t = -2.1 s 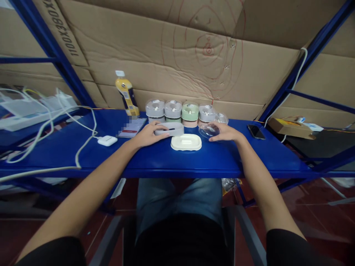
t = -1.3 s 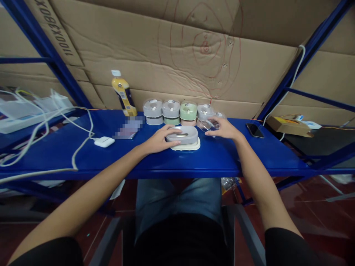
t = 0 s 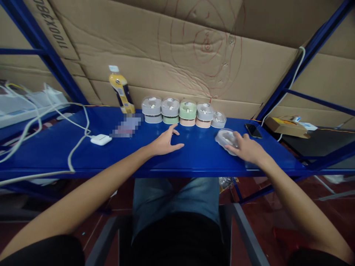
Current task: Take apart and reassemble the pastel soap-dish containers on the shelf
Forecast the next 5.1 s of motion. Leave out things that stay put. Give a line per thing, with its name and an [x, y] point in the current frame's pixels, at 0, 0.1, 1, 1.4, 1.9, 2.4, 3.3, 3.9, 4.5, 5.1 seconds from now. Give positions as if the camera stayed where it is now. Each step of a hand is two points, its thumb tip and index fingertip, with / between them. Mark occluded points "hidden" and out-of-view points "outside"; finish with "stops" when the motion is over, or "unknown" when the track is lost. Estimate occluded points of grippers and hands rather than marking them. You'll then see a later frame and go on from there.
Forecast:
gray soap dish: [227, 139] [238, 134] [232, 121] stops
gray soap dish: [219, 120] [219, 120] [219, 121] [225, 137] [190, 144] [183, 137] [184, 139] [181, 141] [213, 141] [219, 121]
clear plastic lid: [227, 137] [238, 132] [232, 119] stops
clear plastic lid: [219, 117] [219, 117] [219, 118] [225, 134] [192, 126] [204, 125] [203, 124] [181, 138] [213, 138] [219, 118]
left hand: [184, 145]/[180, 124] [184, 145]/[180, 124] [183, 145]/[180, 127] [184, 146]/[181, 127] [185, 157]/[186, 129] [181, 145]/[181, 139] [182, 148]/[181, 130] [183, 153]/[180, 125] [180, 145]/[180, 130] [180, 146]/[180, 132]
right hand: [224, 145]/[232, 134] [233, 136]/[245, 130] [215, 130]/[215, 117] [217, 132]/[229, 125] [186, 138]/[188, 116] [195, 130]/[198, 121] [195, 136]/[193, 116] [179, 152]/[172, 131] [213, 149]/[215, 132] [223, 123]/[228, 118]

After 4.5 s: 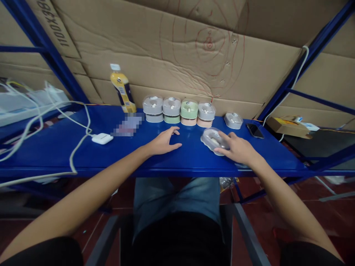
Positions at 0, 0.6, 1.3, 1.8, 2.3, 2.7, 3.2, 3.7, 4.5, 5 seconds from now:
gray soap dish: [215, 140] [221, 120] stops
gray soap dish: [206, 112] [206, 112] [206, 110] [183, 135] [182, 137] [181, 134] [166, 127] [182, 137] stops
clear plastic lid: [215, 137] [221, 117] stops
clear plastic lid: hidden hidden hidden [183, 132] [182, 134] [206, 122] [206, 133] [208, 122] [184, 135] [184, 135]
left hand: [181, 144]/[181, 129] [181, 145]/[181, 131] [181, 145]/[181, 132] [179, 143]/[178, 124] [181, 150]/[180, 124] [179, 140]/[180, 137] [167, 131]/[165, 129] [181, 145]/[181, 128] [184, 150]/[180, 125] [183, 150]/[180, 125]
right hand: [214, 149]/[216, 132] [224, 122]/[229, 118] [204, 111]/[215, 108] [193, 141]/[186, 127] [181, 146]/[180, 125] [200, 129]/[201, 118] [206, 143]/[205, 131] [200, 132]/[202, 117] [183, 149]/[179, 128] [185, 150]/[181, 128]

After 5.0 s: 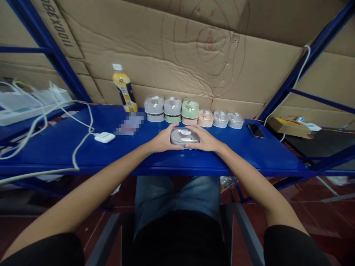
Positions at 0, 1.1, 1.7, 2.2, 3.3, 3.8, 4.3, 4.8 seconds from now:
gray soap dish: [185, 137] [236, 113] stops
peach soap dish: [205, 118] [205, 118] [205, 118] [208, 132] [173, 127] [189, 137] [187, 140] [202, 137]
clear plastic lid: [185, 134] [236, 111] hidden hidden hidden hidden hidden hidden
clear plastic lid: hidden hidden [205, 116] [208, 129] [205, 129] [208, 123] [188, 136] [203, 134]
left hand: [183, 149]/[181, 124] [182, 141]/[178, 127] [182, 141]/[179, 127] [184, 146]/[180, 126] [170, 132]/[169, 128] [182, 146]/[185, 138] [183, 153]/[183, 126] [179, 142]/[179, 126]
right hand: [186, 149]/[182, 127] [232, 111]/[246, 109] [209, 129]/[205, 114] [199, 132]/[209, 126] [203, 138]/[204, 123] [204, 133]/[205, 114] [189, 150]/[180, 129] [201, 149]/[206, 130]

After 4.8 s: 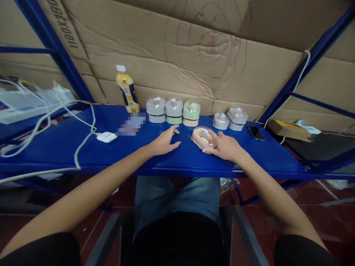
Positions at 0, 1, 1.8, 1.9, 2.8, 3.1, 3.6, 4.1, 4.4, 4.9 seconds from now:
peach soap dish: [203, 138] [206, 118] stops
green soap dish: [191, 111] [190, 109] [184, 135] [183, 139] [181, 129] [170, 126] [184, 137] [187, 140] stops
clear plastic lid: hidden hidden [186, 131] [185, 134] [204, 122] [205, 122] [197, 133] [189, 136] stops
cream soap dish base: hidden hidden hidden hidden [185, 144] [185, 144] [185, 144] [185, 144] [190, 150] hidden
left hand: [180, 143]/[180, 127] [180, 143]/[182, 131] [179, 140]/[180, 125] [180, 147]/[181, 128] [177, 134]/[178, 131] [170, 129]/[169, 129] [181, 144]/[179, 126] [183, 151]/[181, 125] stops
right hand: [202, 150]/[207, 131] [185, 110]/[197, 105] [192, 141]/[188, 122] [191, 147]/[186, 126] [200, 127]/[199, 117] [200, 130]/[201, 118] [198, 142]/[193, 123] [197, 148]/[185, 131] [190, 148]/[183, 129] [189, 151]/[183, 131]

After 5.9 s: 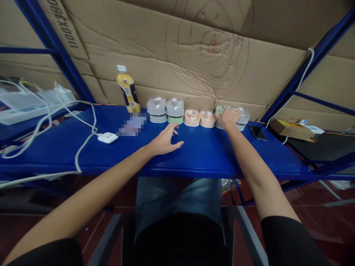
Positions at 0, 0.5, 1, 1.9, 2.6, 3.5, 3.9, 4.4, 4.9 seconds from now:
peach soap dish: [192, 117] [191, 118] [195, 132] [186, 131] [187, 135] [188, 141] [194, 131] [190, 120] [191, 119]
clear plastic lid: hidden [191, 115] [194, 129] [202, 121] [203, 119] [187, 137] [193, 127] [191, 117] hidden
left hand: [182, 142]/[181, 124] [183, 143]/[182, 126] [186, 148]/[180, 122] [180, 139]/[180, 133] [180, 141]/[181, 131] [184, 151]/[182, 126] [176, 137]/[176, 126] [178, 138]/[177, 128] [177, 138]/[178, 129]
right hand: [215, 112]/[229, 109] [191, 122]/[193, 110] [184, 130]/[195, 119] [197, 127]/[201, 117] [199, 129]/[201, 115] [187, 149]/[180, 129] [196, 140]/[195, 123] [190, 121]/[192, 122] [165, 110]/[178, 100]

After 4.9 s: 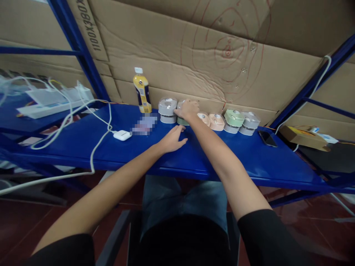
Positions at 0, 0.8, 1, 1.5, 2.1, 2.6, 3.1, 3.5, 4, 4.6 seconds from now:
gray soap dish: [184, 109] [199, 116] [198, 115] [199, 139] [196, 140] [192, 132] [182, 129] [195, 140] stops
clear plastic lid: hidden hidden hidden [200, 135] [196, 137] [213, 124] [211, 133] [212, 127] [194, 138] [195, 138]
left hand: [186, 139]/[187, 131] [187, 136]/[185, 129] [187, 136]/[184, 130] [191, 146]/[190, 128] [192, 154]/[193, 128] [190, 140]/[189, 135] [183, 135]/[179, 131] [193, 149]/[191, 128] [193, 154]/[191, 126] [193, 155]/[192, 127]
right hand: [176, 111]/[188, 102] [202, 118]/[199, 111] [201, 120]/[198, 111] [209, 149]/[195, 129] [195, 147]/[192, 128] [208, 130]/[208, 120] [209, 141]/[210, 130] [206, 137]/[204, 121] [193, 152]/[188, 131] [193, 152]/[186, 133]

